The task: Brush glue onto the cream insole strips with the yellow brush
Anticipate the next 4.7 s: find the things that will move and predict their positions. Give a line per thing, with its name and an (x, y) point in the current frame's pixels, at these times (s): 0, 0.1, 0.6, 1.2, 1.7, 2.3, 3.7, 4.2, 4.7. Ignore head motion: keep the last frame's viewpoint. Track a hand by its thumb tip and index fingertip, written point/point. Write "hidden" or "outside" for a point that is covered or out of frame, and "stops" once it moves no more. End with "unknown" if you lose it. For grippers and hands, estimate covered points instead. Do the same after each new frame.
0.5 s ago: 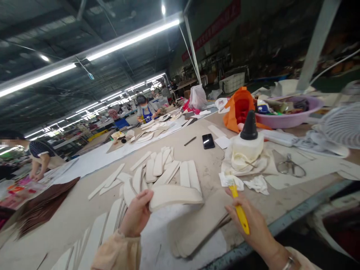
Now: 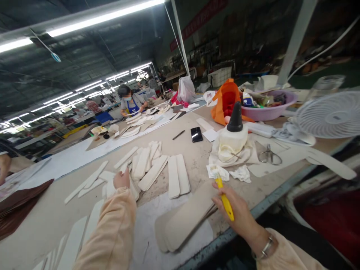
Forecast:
yellow glue brush: (224, 199) (223, 196) (238, 190) (216, 204) (245, 170) (231, 145) (235, 151) (238, 172) (173, 223)
cream insole strip: (127, 181) (112, 194) stops
left hand: (130, 165)/(129, 164) (138, 176)/(135, 173) (179, 242)/(169, 216) (176, 242)/(162, 215) (173, 244)/(162, 215) (165, 241)/(157, 217) (162, 241)/(156, 218) (160, 249)/(150, 222) (161, 248)/(150, 221)
right hand: (217, 201)/(217, 198) (216, 200)/(217, 195) (228, 189)/(227, 185) (209, 206)/(208, 201) (236, 168)/(234, 165) (227, 146)/(232, 155) (230, 154)/(229, 152) (232, 167)/(229, 168) (171, 220)/(171, 221)

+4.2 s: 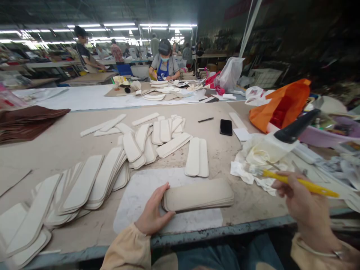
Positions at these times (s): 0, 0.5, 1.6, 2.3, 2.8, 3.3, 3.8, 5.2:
yellow glue brush: (292, 182) (199, 197) hidden (210, 199) (249, 191) (231, 195) (210, 197) (265, 188)
right hand: (287, 175)/(279, 174) (200, 194)/(194, 194) unknown

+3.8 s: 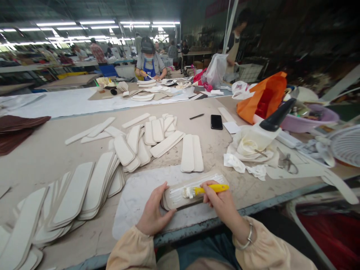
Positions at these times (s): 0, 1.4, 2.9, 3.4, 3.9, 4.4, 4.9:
yellow glue brush: (206, 190) (255, 175) hidden hidden (254, 181) (233, 173) (227, 173)
cream insole strip: hidden hidden hidden hidden (215, 205) (198, 189) (194, 187)
right hand: (203, 185)/(201, 190) (257, 169)/(249, 172) unknown

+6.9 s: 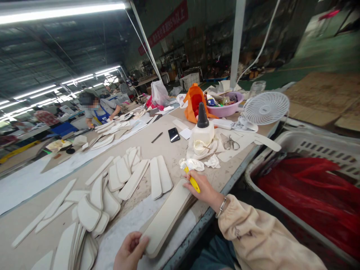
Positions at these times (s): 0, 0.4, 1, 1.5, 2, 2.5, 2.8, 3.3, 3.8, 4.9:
yellow glue brush: (192, 180) (190, 181) (191, 183) (190, 183) (169, 215) (192, 186) (192, 186) (187, 170) (193, 159) (197, 158)
cream insole strip: (168, 216) (168, 213) (169, 208) (168, 212) (165, 214) (170, 209) (170, 209) (168, 207) (190, 212) (196, 206)
beige insole backing strip: hidden hidden hidden hidden hidden hidden hidden (168, 209) (192, 214) (199, 206)
left hand: (148, 234)/(144, 237) (141, 229)/(140, 227) (150, 245)/(151, 236) (148, 241)/(146, 227) (147, 235)/(151, 220) (148, 231)/(148, 218) (152, 230)/(148, 217) (160, 221)/(162, 222) (182, 214)/(189, 211) unknown
right hand: (186, 184)/(188, 181) (185, 186)/(186, 182) (185, 187)/(186, 183) (185, 186)/(185, 184) (167, 234)/(168, 224) (187, 191)/(189, 187) (188, 190)/(189, 188) (178, 182)/(187, 173) (186, 168)/(192, 163) (190, 165)/(196, 162)

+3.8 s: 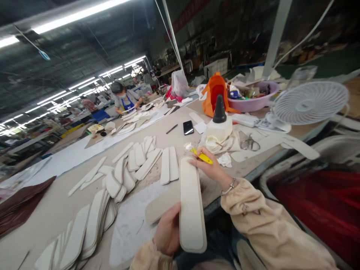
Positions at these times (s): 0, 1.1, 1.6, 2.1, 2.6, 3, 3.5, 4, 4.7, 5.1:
yellow glue brush: (200, 155) (204, 155) (205, 157) (204, 156) (204, 158) (202, 158) (200, 160) (189, 173) (172, 192) (156, 204)
cream insole strip: (191, 204) (198, 200) (199, 202) (199, 203) (198, 196) (176, 195) (137, 156) stops
beige insole backing strip: (191, 205) (200, 200) (200, 203) (199, 204) (195, 198) (171, 196) (135, 155) hidden hidden hidden

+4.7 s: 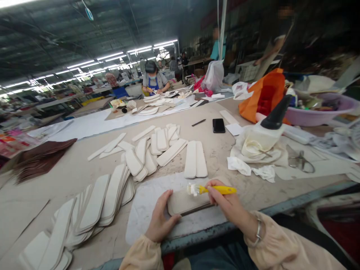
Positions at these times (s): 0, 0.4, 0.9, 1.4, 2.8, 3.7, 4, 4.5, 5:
yellow glue brush: (211, 190) (190, 197) (228, 182) (202, 195) (208, 206) (210, 198) (195, 200) (194, 202) (243, 177)
right hand: (210, 186)/(208, 192) (187, 193)/(187, 200) (225, 177)/(225, 184) (201, 188)/(201, 196) (212, 212)/(208, 211) (204, 198)/(202, 204) (193, 195)/(193, 202) (194, 197)/(193, 202) (240, 173)/(239, 181)

